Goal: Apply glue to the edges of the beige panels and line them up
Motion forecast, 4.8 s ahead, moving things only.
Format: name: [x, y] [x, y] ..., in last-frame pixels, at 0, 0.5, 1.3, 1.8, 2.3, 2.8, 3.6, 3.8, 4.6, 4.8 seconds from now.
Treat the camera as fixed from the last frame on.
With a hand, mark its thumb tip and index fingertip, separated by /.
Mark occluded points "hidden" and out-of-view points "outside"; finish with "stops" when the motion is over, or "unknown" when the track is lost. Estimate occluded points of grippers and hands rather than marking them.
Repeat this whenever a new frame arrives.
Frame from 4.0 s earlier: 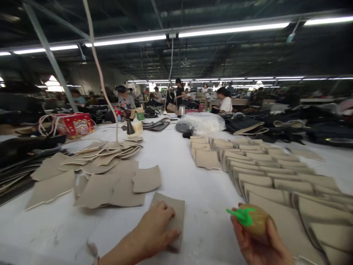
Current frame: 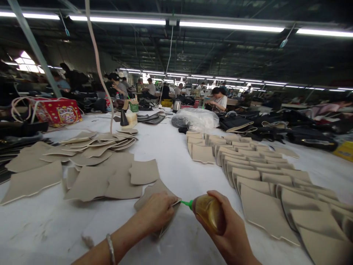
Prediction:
glue bottle with green nozzle: [208, 212] [211, 209] [210, 213] [204, 226] [204, 231] [208, 231] [208, 227] [209, 227] [206, 227] [204, 233]
left hand: [169, 207]/[178, 208] [171, 211]/[176, 210] [171, 209]/[177, 208] [171, 208]/[179, 201] stops
right hand: [201, 215]/[209, 195] [205, 208]/[213, 195] [207, 214]/[211, 200] [203, 226]/[207, 209] [203, 230]/[208, 211] [203, 238]/[208, 215] [204, 232]/[209, 208] [204, 236]/[208, 211] [203, 234]/[208, 210] [201, 239]/[205, 213]

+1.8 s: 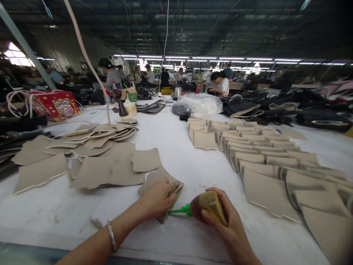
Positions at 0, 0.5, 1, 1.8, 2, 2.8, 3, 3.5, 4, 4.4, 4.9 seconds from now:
glue bottle with green nozzle: [207, 208] [207, 212] [211, 213] [211, 209] [211, 209] [209, 209] [207, 214] [215, 200] [217, 201] [227, 196] [242, 193]
left hand: [174, 192]/[182, 186] [174, 191]/[182, 185] [174, 191]/[182, 184] [175, 191]/[183, 186] [175, 191]/[183, 185] [175, 192]/[183, 186] [175, 192]/[183, 185] [175, 191]/[184, 186] [175, 192]/[185, 187] [172, 189]/[178, 183] [157, 177]/[155, 170]
right hand: [205, 208]/[210, 192] [206, 212]/[210, 194] [206, 219]/[210, 198] [207, 213]/[212, 192] [206, 217]/[210, 194] [205, 215]/[210, 193] [204, 220]/[208, 196] [209, 205]/[215, 186] [211, 208]/[216, 188] [232, 191]/[224, 184] [250, 187]/[240, 181]

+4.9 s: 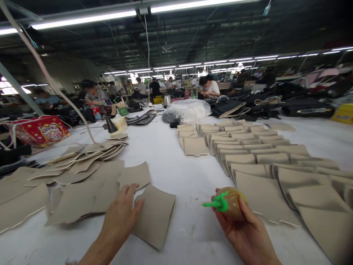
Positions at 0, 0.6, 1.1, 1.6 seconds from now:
glue bottle with green nozzle: [230, 203] [231, 204] [213, 204] [201, 210]
beige panel: [153, 215] [155, 214] [147, 213] [141, 214]
left hand: [142, 197]/[141, 188] [167, 212]/[163, 200] [163, 207]/[172, 197] [162, 208]/[171, 198]
right hand: [235, 197]/[227, 190] [238, 198]/[230, 191] [213, 205]/[217, 189] [194, 217]/[200, 193]

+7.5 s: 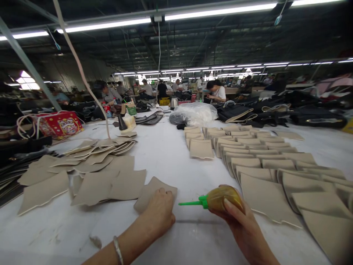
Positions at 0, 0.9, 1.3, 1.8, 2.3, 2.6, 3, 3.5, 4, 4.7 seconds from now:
glue bottle with green nozzle: [222, 202] [224, 195] [197, 192] [197, 191] [199, 195] [200, 197] [196, 208] [197, 210] [197, 212] [200, 209]
left hand: [167, 216]/[170, 203] [164, 198]/[169, 193] [165, 198]/[172, 197] [166, 200]/[170, 198] [165, 201]/[172, 195] [164, 202]/[173, 193] stops
right hand: [225, 200]/[223, 188] [223, 195]/[227, 182] [191, 196]/[197, 178] [190, 193]/[197, 178] [194, 194]/[200, 180] [195, 197]/[201, 183] [194, 206]/[198, 189] [194, 213]/[198, 194] [194, 217]/[198, 196] [197, 211]/[202, 192]

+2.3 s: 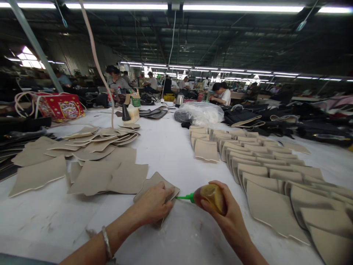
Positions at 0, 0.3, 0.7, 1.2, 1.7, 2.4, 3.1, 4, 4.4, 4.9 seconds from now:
glue bottle with green nozzle: [208, 199] [209, 201] [204, 212] [205, 215] [207, 218] [208, 214] [204, 219] [210, 197] [211, 198] [219, 198]
right hand: [204, 197]/[210, 184] [205, 200]/[211, 186] [203, 210]/[206, 193] [203, 218]/[206, 198] [204, 222]/[207, 200] [205, 216]/[211, 197] [202, 221]/[208, 201] [206, 198]/[213, 185] [205, 202]/[212, 186] [221, 194]/[217, 188]

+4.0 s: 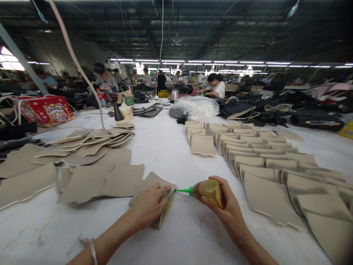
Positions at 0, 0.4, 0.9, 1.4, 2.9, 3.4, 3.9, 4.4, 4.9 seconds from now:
glue bottle with green nozzle: [208, 194] [209, 195] [217, 194] [207, 194] hidden hidden [237, 193] [214, 194] [196, 192]
beige panel: [153, 197] [153, 197] [155, 197] [155, 196] [202, 146] [205, 147] stops
beige panel: [123, 180] [123, 180] [123, 180] [123, 180] [123, 180] [123, 180] [138, 199] stops
left hand: [165, 197]/[172, 189] [165, 196]/[172, 189] [163, 197]/[172, 188] [164, 195]/[172, 189] [199, 143]/[201, 146] [174, 171]/[170, 162] [155, 206]/[157, 199] [152, 213]/[156, 203] [147, 202]/[163, 191]
right hand: [204, 196]/[210, 181] [203, 199]/[210, 182] [219, 191]/[214, 184] [201, 198]/[207, 180] unknown

